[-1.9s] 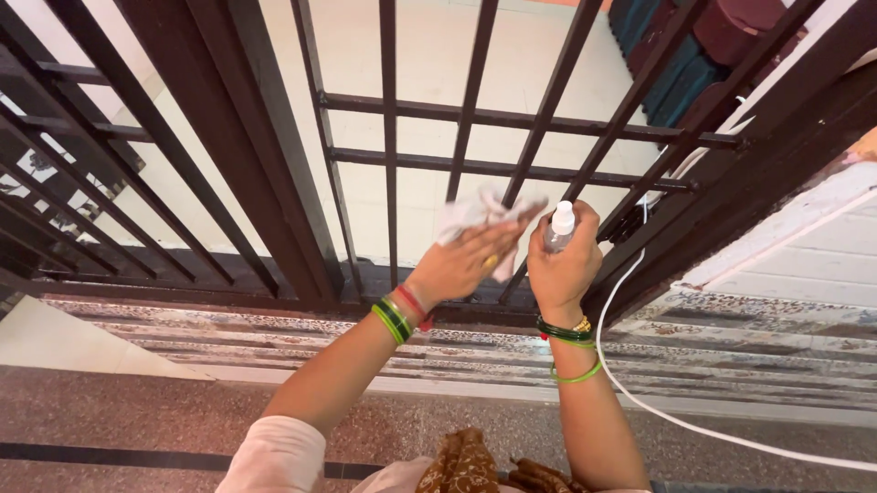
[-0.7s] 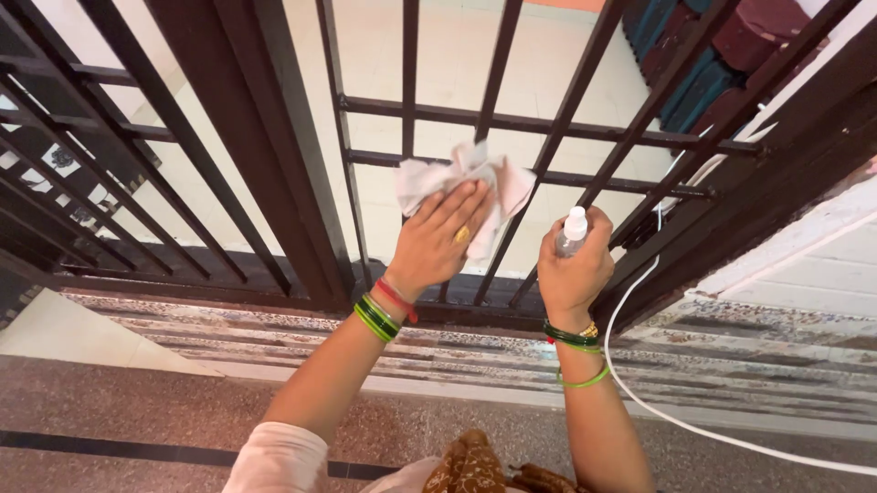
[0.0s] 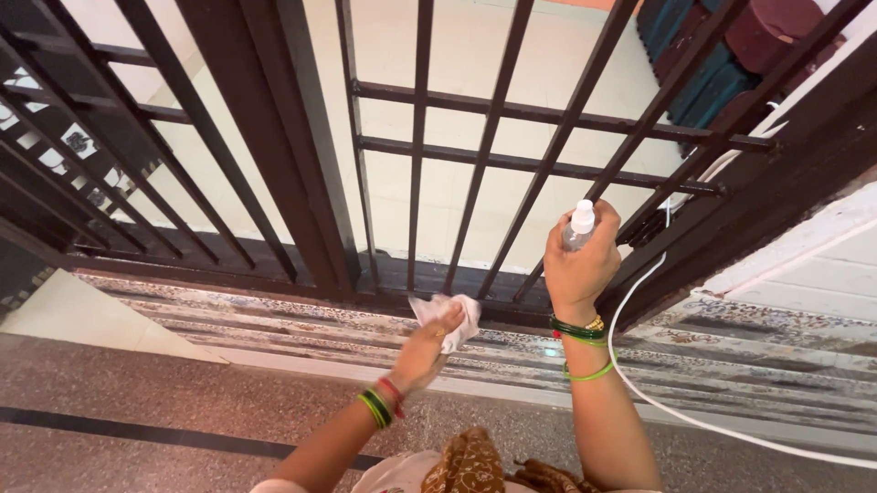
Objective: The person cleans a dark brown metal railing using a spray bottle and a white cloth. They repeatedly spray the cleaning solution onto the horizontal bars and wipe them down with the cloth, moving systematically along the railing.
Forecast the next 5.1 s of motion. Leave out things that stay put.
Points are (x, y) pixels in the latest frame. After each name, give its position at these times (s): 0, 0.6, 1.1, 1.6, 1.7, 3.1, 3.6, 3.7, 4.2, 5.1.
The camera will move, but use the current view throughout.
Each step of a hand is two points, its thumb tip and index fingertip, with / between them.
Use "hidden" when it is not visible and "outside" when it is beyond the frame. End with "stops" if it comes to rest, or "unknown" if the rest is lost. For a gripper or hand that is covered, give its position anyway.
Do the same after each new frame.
white cloth: (449, 319) (429, 144) (417, 270) (372, 286) (341, 261) (401, 291) (400, 287) (399, 292) (413, 301) (437, 298)
left hand: (444, 342)/(457, 308) (425, 192)/(432, 150) (413, 292)/(420, 260) (346, 303)/(341, 282) (339, 298)/(318, 270) (403, 317)/(399, 286) (399, 309)/(396, 279) (395, 315)/(393, 276) (408, 320)/(417, 293) (430, 317)/(447, 284)

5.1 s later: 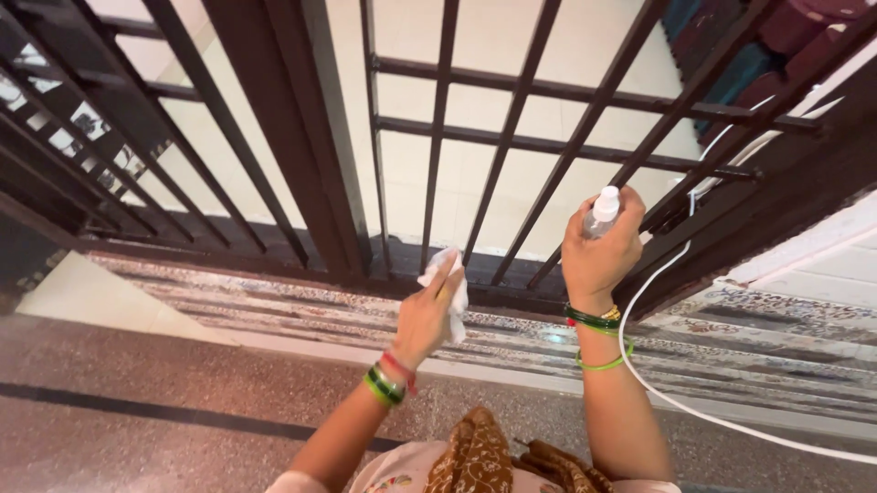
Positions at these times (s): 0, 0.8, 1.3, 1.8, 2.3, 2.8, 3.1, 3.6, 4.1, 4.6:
white cloth: (447, 285) (441, 279) (464, 296) (473, 279) (483, 292) (509, 279) (506, 272) (470, 312) (430, 289) (503, 295)
small clear spray bottle with white top: (600, 214) (602, 209) (597, 211) (588, 210) (582, 217) (579, 214) (580, 216) stops
left hand: (440, 303)/(457, 271) (435, 302)/(438, 269) (463, 311)/(471, 281) (470, 303)/(476, 263) (488, 320)/(496, 286) (501, 305)/(513, 280) (501, 294)/(507, 273) (468, 317)/(476, 304) (429, 304)/(416, 282) (538, 304)/(535, 295)
right hand: (586, 203)/(621, 186) (584, 203)/(622, 181) (582, 203)/(619, 182) (574, 204)/(614, 181) (570, 213)/(605, 186) (565, 214)/(602, 183) (566, 214)/(602, 184) (569, 211)/(605, 181) (572, 213)/(608, 183) (574, 214)/(612, 187)

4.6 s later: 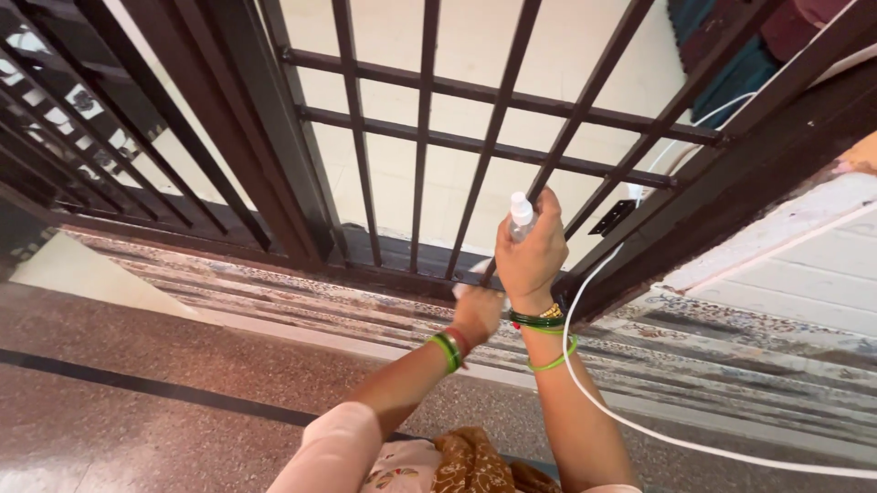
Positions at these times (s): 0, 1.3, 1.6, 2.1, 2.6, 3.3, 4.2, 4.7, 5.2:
white cloth: (466, 292) (412, 266) (477, 297) (471, 273) (385, 282) (367, 259) (376, 277) (371, 164) (376, 212)
left hand: (499, 302)/(498, 294) (424, 285)/(427, 251) (522, 318)/(520, 306) (488, 305)/(484, 286) (375, 291)/(384, 268) (372, 289)/(369, 254) (372, 292)/(374, 261) (376, 160)/(379, 139) (382, 206)/(381, 187)

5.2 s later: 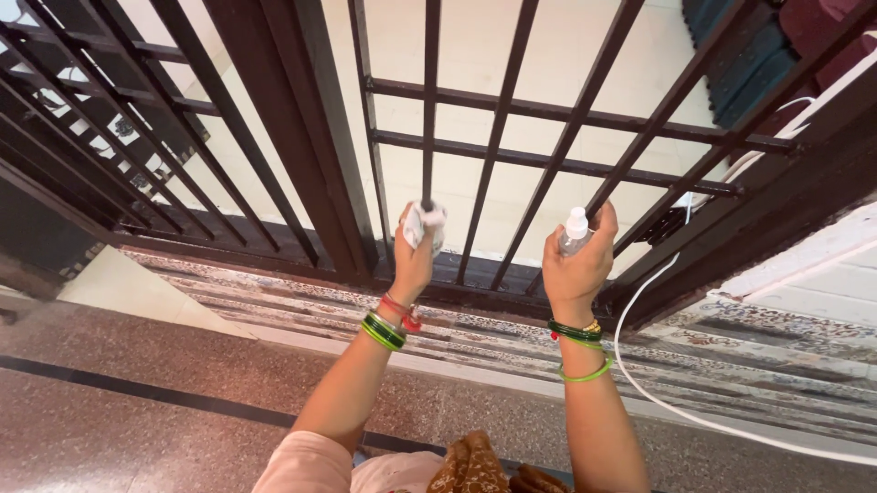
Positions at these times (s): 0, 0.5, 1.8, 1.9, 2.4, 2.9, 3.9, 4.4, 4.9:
white cloth: (425, 226) (415, 287) (466, 240) (463, 257) (480, 296) (534, 199) (493, 293) (571, 226) (565, 224)
small clear spray bottle with white top: (573, 233) (572, 233) (585, 234) (588, 237) (579, 238) (576, 259) (623, 243) stops
left hand: (431, 220)/(429, 201) (421, 286)/(418, 273) (473, 240)/(471, 215) (470, 252)/(471, 234) (489, 299)/(478, 276) (541, 200)/(535, 172) (495, 302)/(494, 284) (580, 233)/(568, 204) (574, 229)/(579, 205)
right hand: (560, 228)/(605, 198) (558, 228)/(605, 197) (559, 229)/(582, 205) (559, 231)/(577, 210) (549, 240)/(572, 216) (550, 268)/(572, 232) (596, 242)/(629, 219) stops

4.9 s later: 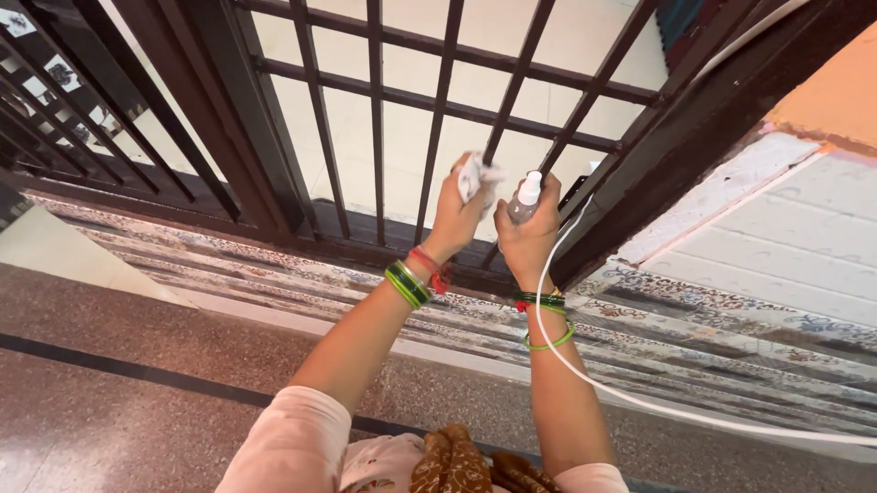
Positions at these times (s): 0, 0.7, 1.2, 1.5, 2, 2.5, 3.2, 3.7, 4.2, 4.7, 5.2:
white cloth: (477, 179) (444, 260) (380, 157) (383, 137) (390, 235) (308, 213) (341, 151) (355, 223) (283, 221) (288, 92) (309, 168)
left hand: (486, 185)/(490, 161) (449, 265)/(451, 248) (384, 155)/(371, 134) (389, 125)/(385, 107) (393, 229)/(394, 216) (318, 222)/(294, 207) (344, 150)/(350, 131) (357, 221)/(364, 209) (283, 230)/(273, 216) (293, 88)/(293, 68) (321, 165)/(320, 154)

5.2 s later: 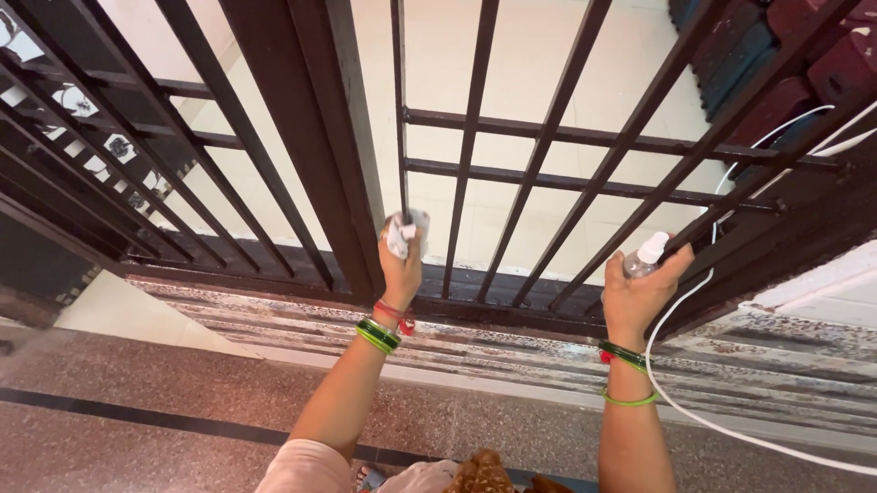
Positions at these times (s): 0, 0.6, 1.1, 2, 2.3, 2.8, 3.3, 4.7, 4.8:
white cloth: (406, 233) (411, 317) (424, 287) (425, 286) (458, 320) (461, 294) (460, 291) (495, 306) (509, 323)
small clear spray bottle with white top: (644, 257) (637, 252) (634, 252) (635, 251) (634, 253) (631, 255) (631, 253) (621, 258) (619, 257)
left hand: (418, 229)/(414, 217) (417, 318)/(409, 296) (432, 306)/(434, 279) (430, 303)/(427, 270) (455, 342)/(453, 312) (464, 313)/(461, 297) (464, 313)/(462, 291) (496, 327)/(495, 293) (510, 340)/(508, 305)
right hand: (618, 255)/(671, 235) (610, 251)/(660, 231) (607, 252)/(659, 229) (608, 254)/(657, 229) (608, 254)/(658, 230) (605, 255)/(659, 231) (606, 254)/(657, 228) (600, 263)/(648, 228) (597, 263)/(646, 227)

